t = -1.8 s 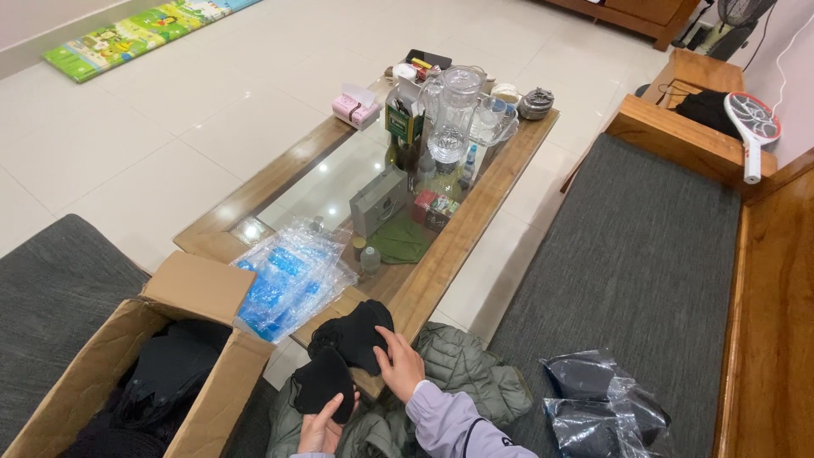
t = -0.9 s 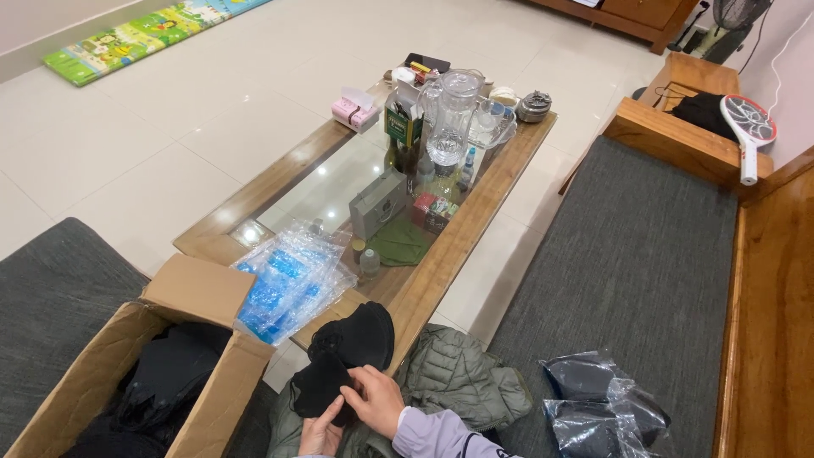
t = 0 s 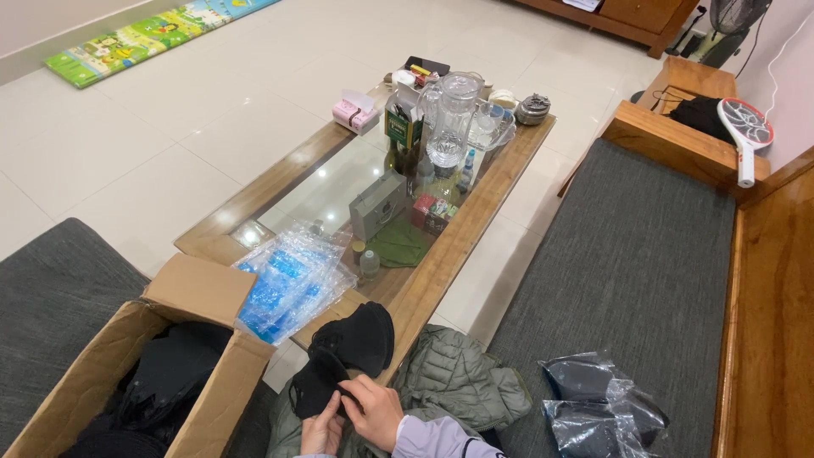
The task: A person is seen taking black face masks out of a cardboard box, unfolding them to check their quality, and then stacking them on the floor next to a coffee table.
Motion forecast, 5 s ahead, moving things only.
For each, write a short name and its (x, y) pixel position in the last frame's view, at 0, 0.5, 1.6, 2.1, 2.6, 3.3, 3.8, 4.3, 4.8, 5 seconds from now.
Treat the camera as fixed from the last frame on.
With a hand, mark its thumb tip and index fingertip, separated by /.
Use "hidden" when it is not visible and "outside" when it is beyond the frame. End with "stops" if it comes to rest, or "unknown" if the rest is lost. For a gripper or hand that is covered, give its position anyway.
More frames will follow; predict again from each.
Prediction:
black face mask: (319, 382) (322, 383) (355, 334) (361, 335) (361, 335) (361, 335) (361, 335) hidden hidden hidden
black face mask: hidden hidden (321, 387) (323, 386) (321, 384) (324, 385) (326, 378) (339, 346) (360, 339) (358, 339)
right hand: (347, 400)/(340, 386) (356, 384)/(349, 375) (365, 370)/(364, 337) (368, 370)/(365, 338) (350, 381)/(351, 352) (350, 394)/(347, 388) (353, 384)/(352, 376) (368, 360)/(370, 352) (389, 351)/(394, 341) (384, 353)/(394, 329)

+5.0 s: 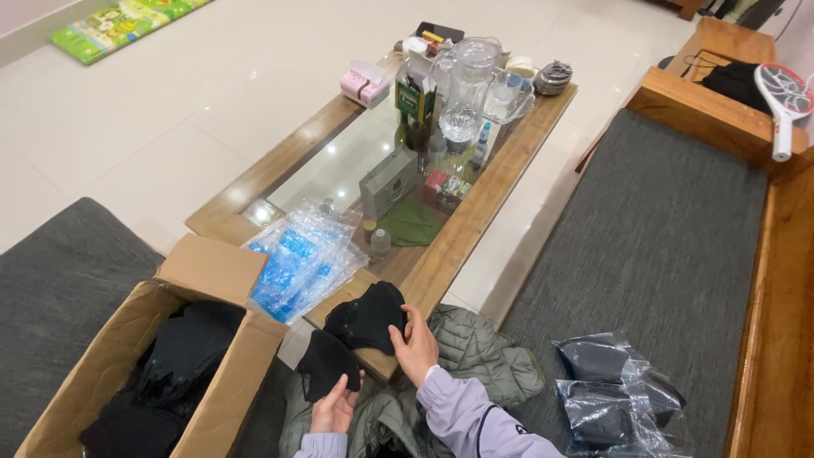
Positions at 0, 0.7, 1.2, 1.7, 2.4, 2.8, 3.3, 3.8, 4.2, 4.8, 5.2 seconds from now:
black face mask: (328, 364) (331, 363) (334, 362) (336, 366) (333, 365) (333, 357) (358, 325) (372, 316) stops
black face mask: hidden hidden hidden hidden hidden hidden (328, 364) (331, 360) (339, 361) (341, 361) (345, 365)
right hand: (394, 330)/(404, 307) (391, 334)/(393, 312) (390, 334)/(392, 313) (355, 352)/(356, 323) (354, 364)/(352, 356) (362, 372)/(358, 363) (384, 346)/(383, 339) (400, 339)/(406, 324) (393, 341)/(393, 317) (393, 339)/(393, 317) (371, 362)/(371, 353)

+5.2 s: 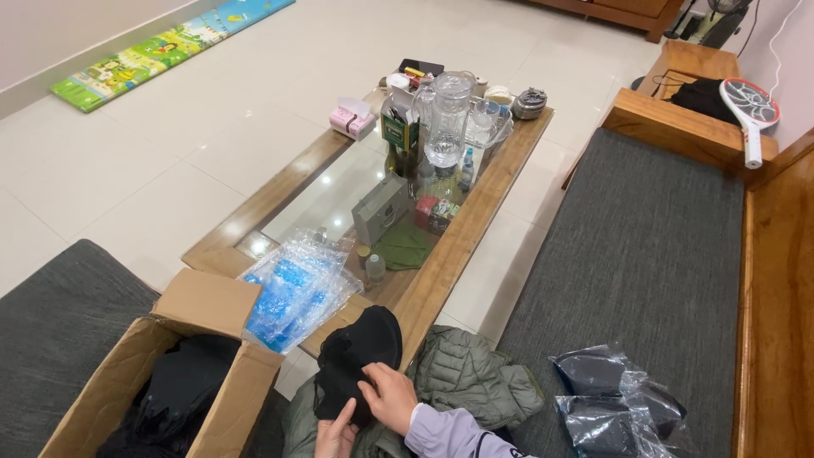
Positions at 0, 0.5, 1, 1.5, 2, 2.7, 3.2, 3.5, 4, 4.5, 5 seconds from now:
black face mask: (340, 392) (337, 388) (335, 381) (359, 341) stops
black face mask: hidden hidden hidden (314, 394) (317, 391) (320, 392) (320, 392) (321, 393) (323, 392) (335, 392) (335, 391)
left hand: (351, 402)/(351, 386) (353, 403)/(352, 389) (348, 402)/(348, 387) (323, 400)/(340, 397) (327, 400)/(344, 396) (330, 400)/(346, 400) (331, 401)/(345, 395) (331, 401)/(345, 399) (332, 401)/(347, 396) (350, 407)/(351, 394) (348, 405)/(358, 402)
right hand: (364, 386)/(364, 376) (362, 384)/(358, 376) (358, 394)/(352, 388) (380, 362)/(386, 350) (383, 361)/(389, 332) (384, 361)/(382, 336) (384, 361)/(382, 336) (385, 361)/(383, 336) (385, 360)/(382, 336) (354, 382)/(352, 374) (352, 396)/(350, 388)

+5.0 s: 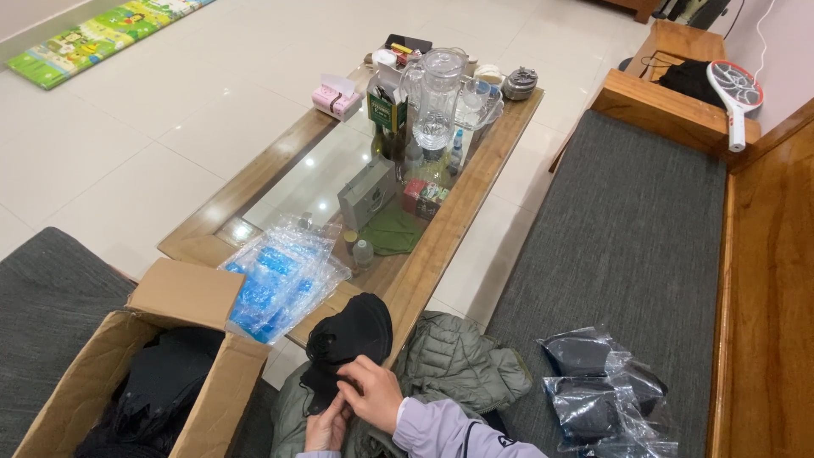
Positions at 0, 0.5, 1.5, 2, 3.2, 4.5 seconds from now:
stack of black face masks: (352, 327) (352, 327) (352, 327) (350, 349) (369, 371) (368, 364)
black face mask: (326, 380) (340, 344) (345, 336) hidden hidden hidden
left hand: (339, 393)/(348, 390) (340, 393)/(340, 379) (334, 401)/(340, 388) (332, 406)/(337, 391) (347, 374)/(324, 348) (349, 378)/(348, 337)
right hand: (343, 386)/(341, 378) (361, 353)/(361, 343) (373, 339)/(386, 307) (371, 344)/(385, 315) (383, 367)/(389, 352) (377, 367)/(369, 335)

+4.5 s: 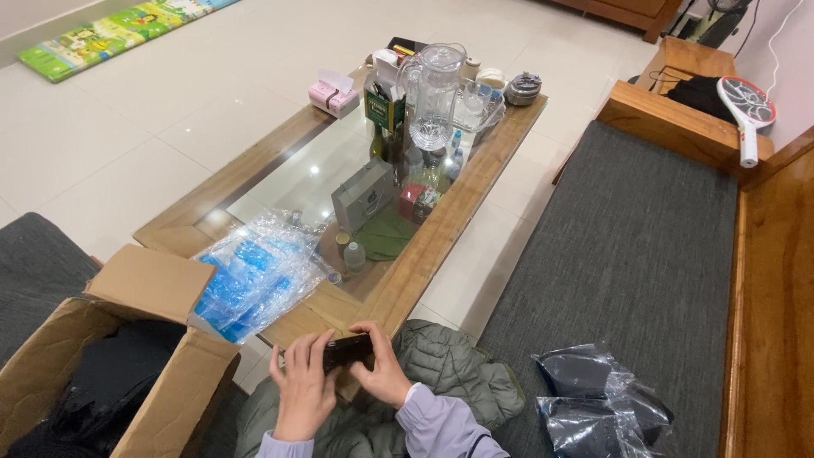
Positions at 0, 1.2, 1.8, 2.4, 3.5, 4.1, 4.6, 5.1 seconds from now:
stack of black face masks: (336, 352) (339, 354) (344, 356) (340, 360) (354, 339) (371, 323) (391, 321) (384, 328)
clear plastic bag with blue print: hidden hidden hidden hidden hidden (260, 271) (324, 313) (318, 340)
left hand: (329, 377)/(329, 332) (326, 382)/(336, 334) (325, 380)/(335, 334) (326, 365)/(320, 345) (295, 306)/(273, 282) (256, 280)/(248, 287) (311, 356)/(325, 330) (339, 347)/(331, 337)
right hand: (359, 366)/(352, 331) (361, 366)/(355, 338) (360, 368)/(352, 339) (346, 375)/(345, 348) (377, 346)/(370, 333) (378, 345)/(370, 333) (399, 339)/(394, 328) (405, 336)/(401, 320)

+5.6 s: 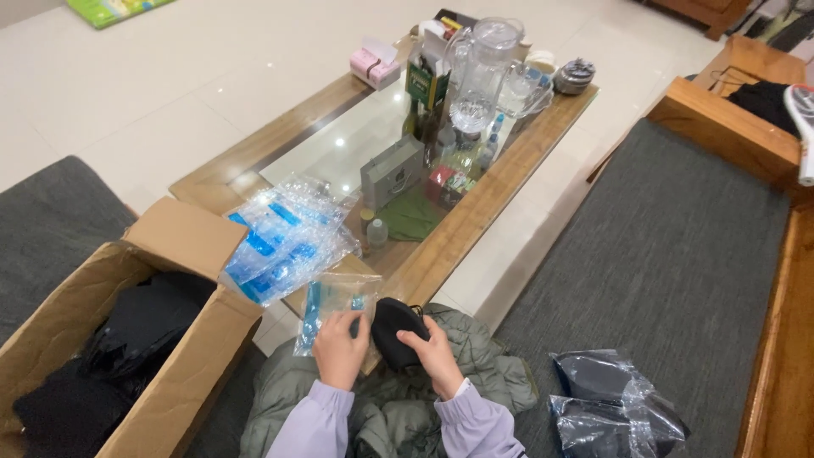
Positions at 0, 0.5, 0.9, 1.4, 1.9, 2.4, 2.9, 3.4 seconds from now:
stack of black face masks: (399, 333) (396, 332) (397, 331) (384, 336) (384, 359) (367, 368) (346, 336) (375, 321)
clear plastic bag with blue print: (338, 313) (358, 298) (370, 301) (363, 332) (375, 361) (364, 366) (347, 335) (377, 316)
left hand: (362, 320)/(360, 317) (378, 335)/(377, 325) (383, 346)/(379, 324) (361, 347)/(366, 334) (337, 356)/(347, 326) (352, 365)/(363, 349) (323, 333)/(342, 322) (364, 351)/(327, 291)
right hand: (404, 336)/(404, 324) (398, 340)/(397, 318) (403, 329)/(404, 314) (395, 332)/(389, 323) (397, 361)/(387, 329) (391, 352)/(381, 342) (366, 354)/(390, 305) (374, 344)/(384, 303)

